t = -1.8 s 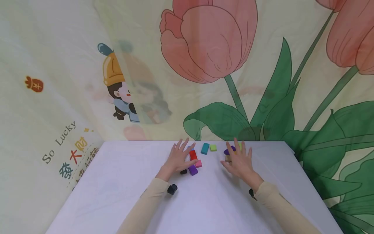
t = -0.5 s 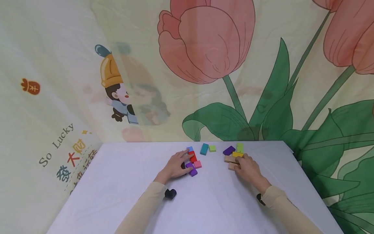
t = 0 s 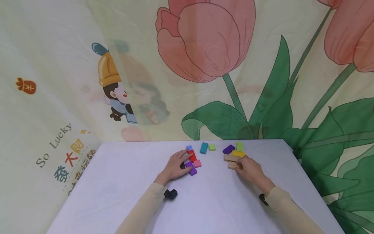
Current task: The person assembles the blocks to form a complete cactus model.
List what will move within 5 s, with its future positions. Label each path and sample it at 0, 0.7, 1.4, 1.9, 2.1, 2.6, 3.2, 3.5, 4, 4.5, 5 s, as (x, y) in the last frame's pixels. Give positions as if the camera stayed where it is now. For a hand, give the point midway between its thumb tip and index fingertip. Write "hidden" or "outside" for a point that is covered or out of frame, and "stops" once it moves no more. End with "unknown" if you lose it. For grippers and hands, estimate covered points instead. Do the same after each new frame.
long plain wooden block: (234, 166) (234, 166) (234, 168) (219, 196) (216, 210) (213, 224) stops
right hand: (237, 170) (235, 168) (233, 168) (216, 188) (212, 201) (210, 220) (211, 224) (212, 226) (225, 177) (236, 160) (235, 163)

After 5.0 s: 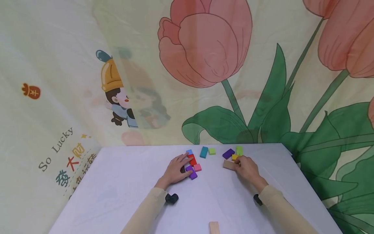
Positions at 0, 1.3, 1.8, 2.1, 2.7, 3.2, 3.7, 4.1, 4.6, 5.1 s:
long plain wooden block: (231, 166) (212, 204) (212, 207) stops
small lime green square block: (212, 151) (212, 151) (212, 151) (212, 151) (212, 151) (212, 151) (212, 151) (212, 151) (211, 153) (210, 174)
right hand: (235, 166) (210, 199) (210, 203) (210, 203) (208, 218) (208, 218) (213, 170) (213, 151) (211, 152) (210, 171)

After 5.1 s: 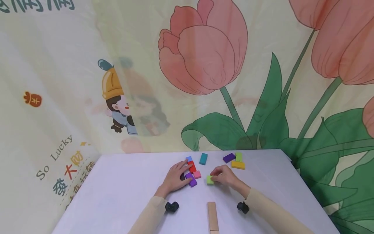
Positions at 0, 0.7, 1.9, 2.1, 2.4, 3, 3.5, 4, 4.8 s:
small lime green square block: (210, 180) (212, 197) stops
yellow rectangular block: (238, 165) (238, 165) (238, 165) (237, 165) (238, 164) (234, 163) (215, 179) (211, 184) (211, 184)
right hand: (210, 177) (211, 195) (239, 167) (244, 165) (241, 166) (236, 160) (214, 173) (210, 178) (208, 183)

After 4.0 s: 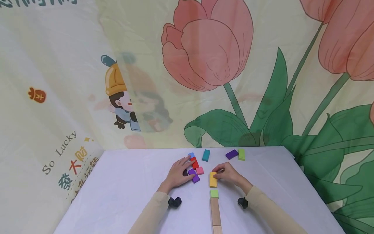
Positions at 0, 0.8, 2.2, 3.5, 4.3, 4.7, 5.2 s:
long lime green block: (242, 155) (242, 155) (242, 155) hidden (239, 152) (239, 152) (215, 165)
right hand: (212, 175) (211, 180) (211, 184) (234, 154) (241, 153) (240, 151) (214, 162)

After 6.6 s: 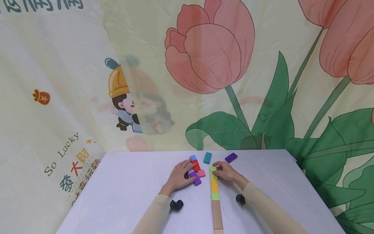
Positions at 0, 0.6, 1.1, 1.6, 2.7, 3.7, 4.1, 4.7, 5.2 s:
small pink block: (202, 174) (201, 174) (201, 173) (212, 161) stops
dark purple rectangular block: (231, 157) (231, 157) (231, 157) (231, 157) (231, 157) (231, 156) (231, 158) (230, 193) (231, 198)
right hand: (212, 170) (200, 173) (200, 173) (212, 159) (213, 161) (233, 157) (232, 156) (232, 192) (233, 200)

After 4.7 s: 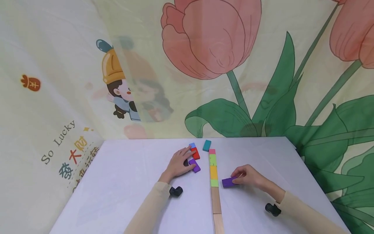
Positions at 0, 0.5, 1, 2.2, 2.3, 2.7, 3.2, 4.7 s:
dark purple rectangular block: (230, 182) (230, 187) (230, 195) (226, 198) (226, 198) (226, 198) (227, 198) (229, 201)
right hand: (231, 180) (232, 188) (232, 197) (214, 199) (214, 200) (214, 200) (215, 200) (215, 183)

